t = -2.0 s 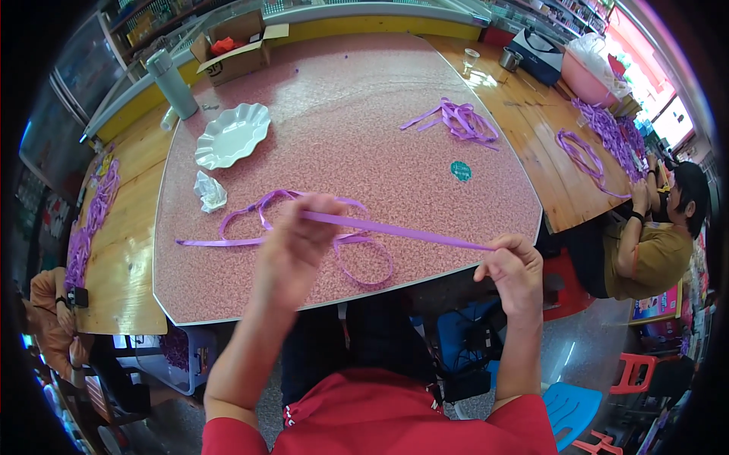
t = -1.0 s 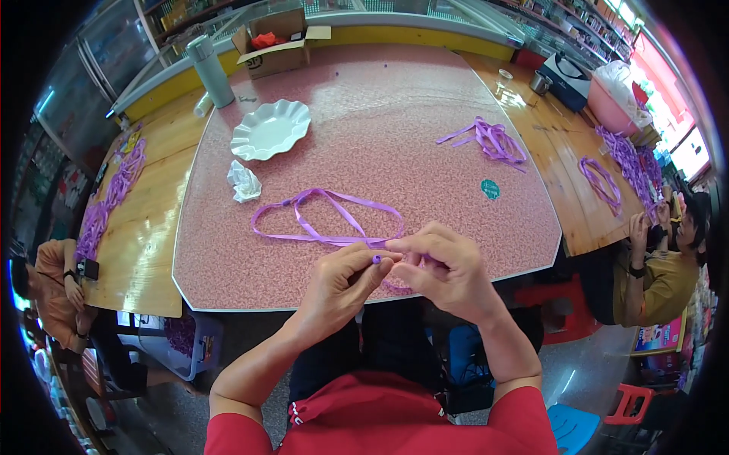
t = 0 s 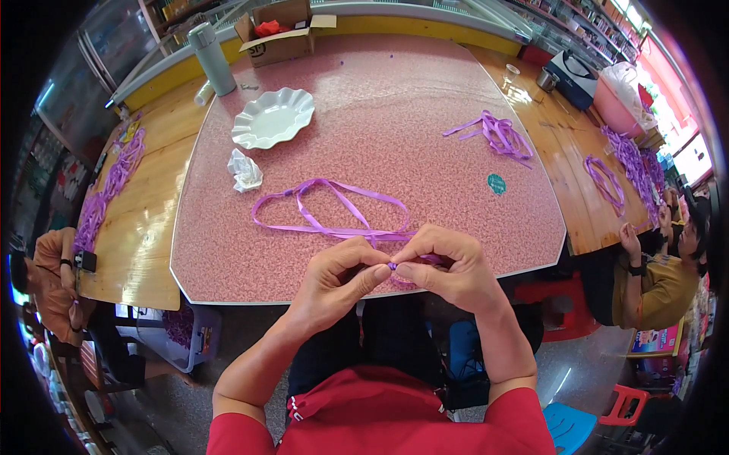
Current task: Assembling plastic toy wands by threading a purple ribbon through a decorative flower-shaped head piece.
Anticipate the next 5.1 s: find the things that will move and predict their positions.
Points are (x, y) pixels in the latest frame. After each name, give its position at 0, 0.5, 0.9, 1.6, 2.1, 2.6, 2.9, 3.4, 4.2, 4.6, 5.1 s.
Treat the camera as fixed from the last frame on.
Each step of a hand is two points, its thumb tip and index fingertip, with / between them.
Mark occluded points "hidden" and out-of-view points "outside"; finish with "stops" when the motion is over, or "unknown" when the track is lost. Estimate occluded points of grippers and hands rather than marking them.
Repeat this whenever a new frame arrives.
purple ribbon with clasp: (392, 262) (389, 253) (390, 257) (388, 260) (385, 253) (328, 232) stops
purple ribbon with clasp: hidden hidden hidden hidden hidden hidden (490, 133) (522, 91) (449, 202) (456, 207) (464, 212)
left hand: (386, 269)/(389, 264) (383, 266)/(387, 264) (383, 265)/(386, 261) (389, 272)/(388, 266) (385, 264)/(384, 256) (286, 227)/(280, 205) (293, 234)/(281, 199) (323, 244)/(318, 212) (386, 243)/(391, 259) (392, 239)/(394, 262) (396, 252)/(394, 253)
right hand: (403, 271)/(398, 260) (416, 264)/(408, 235) (402, 270)/(399, 255) (404, 269)/(397, 259) (396, 262)/(388, 250) (474, 166)/(472, 153) (456, 132)/(454, 125) (558, 46)/(549, 43) (402, 256)/(399, 242) (410, 256)/(407, 248) (415, 256)/(411, 243)

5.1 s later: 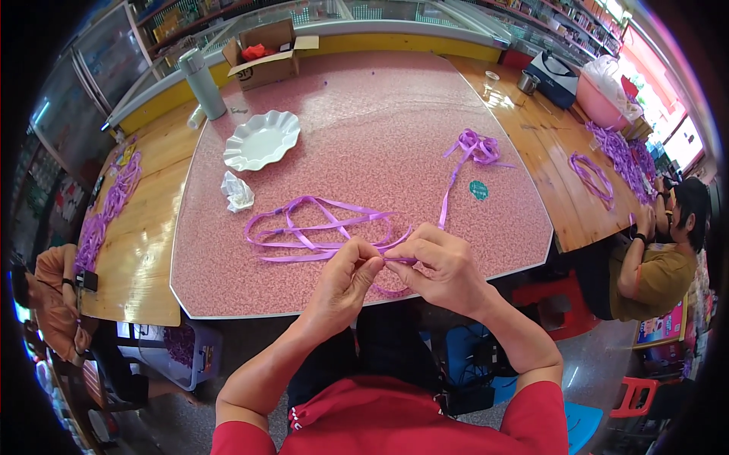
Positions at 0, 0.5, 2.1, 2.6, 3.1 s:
purple ribbon with clasp: (442, 220) (452, 222) (441, 230) (441, 235) (443, 238)
left hand: (380, 262)/(378, 263) (361, 261)/(360, 262) (370, 261)/(373, 261) (377, 267)/(373, 262) (381, 275)/(383, 267)

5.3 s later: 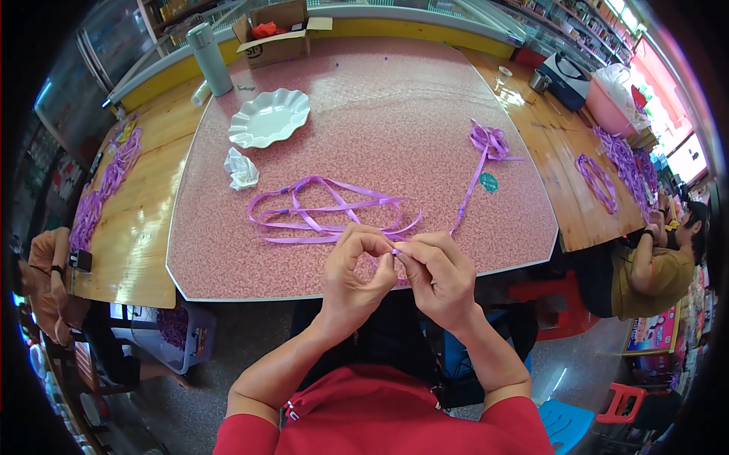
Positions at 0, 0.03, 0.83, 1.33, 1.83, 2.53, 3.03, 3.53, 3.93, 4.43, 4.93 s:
purple ribbon with clasp: (454, 227) (455, 227) (454, 230) (453, 230) (454, 230) (456, 228) (455, 229) (455, 231) (453, 242) (466, 220) (462, 227)
left hand: (389, 256)/(384, 249) (390, 258)/(385, 251) (383, 256)/(380, 242) (387, 254)/(383, 243) (381, 248)/(382, 242) (377, 256)/(372, 250) (380, 260)/(373, 250) (383, 271)/(380, 260) (349, 305)/(343, 298) (402, 258)/(416, 240) (409, 275)/(397, 276)
right hand: (400, 257)/(402, 247) (400, 257)/(403, 246) (398, 249)/(393, 252) (404, 246)/(395, 248) (403, 243)/(394, 246) (394, 260)/(391, 247) (395, 259)/(390, 251) (401, 261)/(395, 256) (404, 289)/(406, 283) (437, 253)/(434, 253) (427, 266)/(437, 264)

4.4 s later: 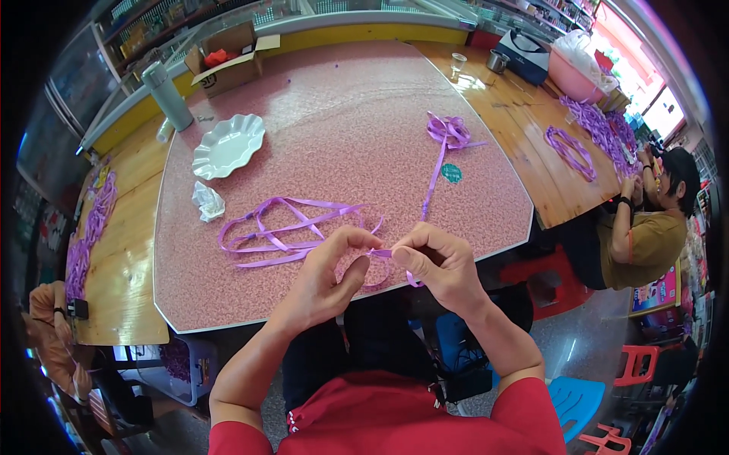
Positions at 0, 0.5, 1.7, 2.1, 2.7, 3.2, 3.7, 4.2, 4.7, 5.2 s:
purple ribbon with clasp: (424, 218) (423, 225) (379, 214) (372, 215) (364, 218) (368, 220) (393, 224) (389, 235) (387, 238) (378, 234)
left hand: (366, 266)/(376, 246) (375, 282)/(365, 284) (260, 259)/(259, 251) (311, 268)/(315, 276) (287, 256)/(304, 275) (315, 265)/(325, 282) (315, 275)/(318, 277) (327, 274)/(324, 269) (325, 281)/(320, 274) (314, 265)/(320, 265)
right hand: (397, 256)/(395, 257) (392, 270)/(401, 267) (513, 174)/(519, 164) (344, 278)/(328, 251) (328, 274)/(321, 265) (339, 278)/(328, 269) (349, 262)/(344, 256) (338, 264)/(337, 269) (336, 267)/(332, 268) (341, 273)/(328, 267)

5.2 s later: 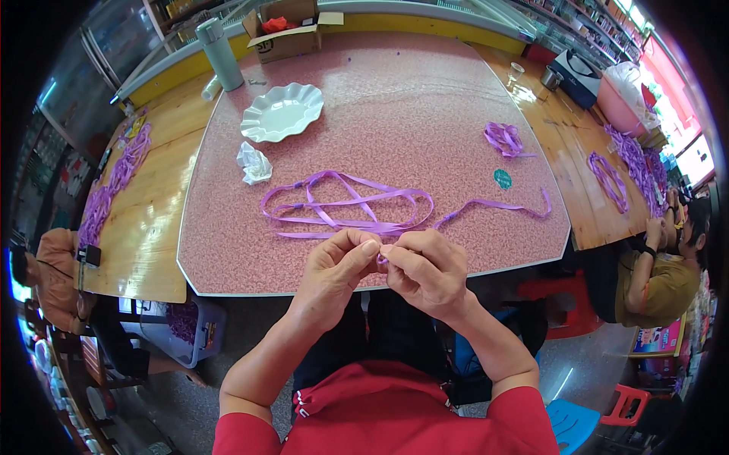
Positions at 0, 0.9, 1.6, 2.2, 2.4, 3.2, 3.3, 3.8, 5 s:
purple ribbon with clasp: (439, 224) (446, 225) (451, 230) (446, 234) (453, 239) (460, 234) (461, 233) stops
left hand: (369, 244)/(375, 245) (379, 256)/(374, 248) (380, 260)/(376, 247) (371, 249)/(370, 244) (374, 248)/(369, 241) (379, 247)/(378, 238) (379, 247)/(375, 239) (383, 253)/(375, 246) (377, 270)/(381, 263)
right hand: (393, 257)/(386, 248) (389, 253)/(390, 252) (391, 254)/(390, 249) (384, 249)/(382, 247) (392, 239)/(385, 245) (398, 236)/(391, 239) (396, 239)/(390, 240) (397, 255)/(393, 243) (400, 269)/(405, 264)

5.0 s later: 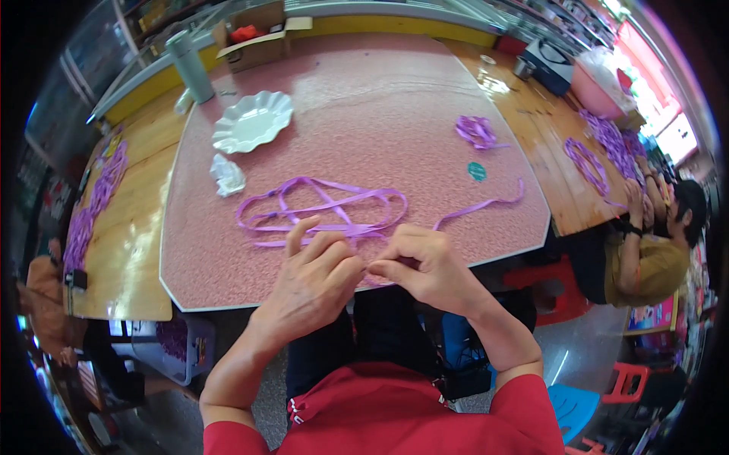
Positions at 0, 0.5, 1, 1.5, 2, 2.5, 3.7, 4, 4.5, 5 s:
purple ribbon with clasp: (436, 225) (428, 241) (431, 235) (429, 235) (425, 236) (423, 237) (408, 247) (415, 265) (423, 263) (434, 250)
left hand: (352, 273)/(355, 266) (317, 277)/(319, 283) (343, 273)/(352, 270) (335, 267)/(334, 255) (337, 269)/(335, 262) (331, 266)/(329, 260) (309, 246)/(290, 210) (401, 285)/(417, 259) (276, 271)/(278, 267) (229, 260)/(232, 259)
right hand: (375, 271)/(379, 265) (362, 280)/(361, 276) (361, 274)/(360, 257) (362, 267)/(361, 257) (362, 268)/(360, 260) (358, 274)/(357, 266) (430, 245)/(429, 234) (416, 279)/(415, 269) (442, 266)/(440, 263) (455, 252)/(456, 252)

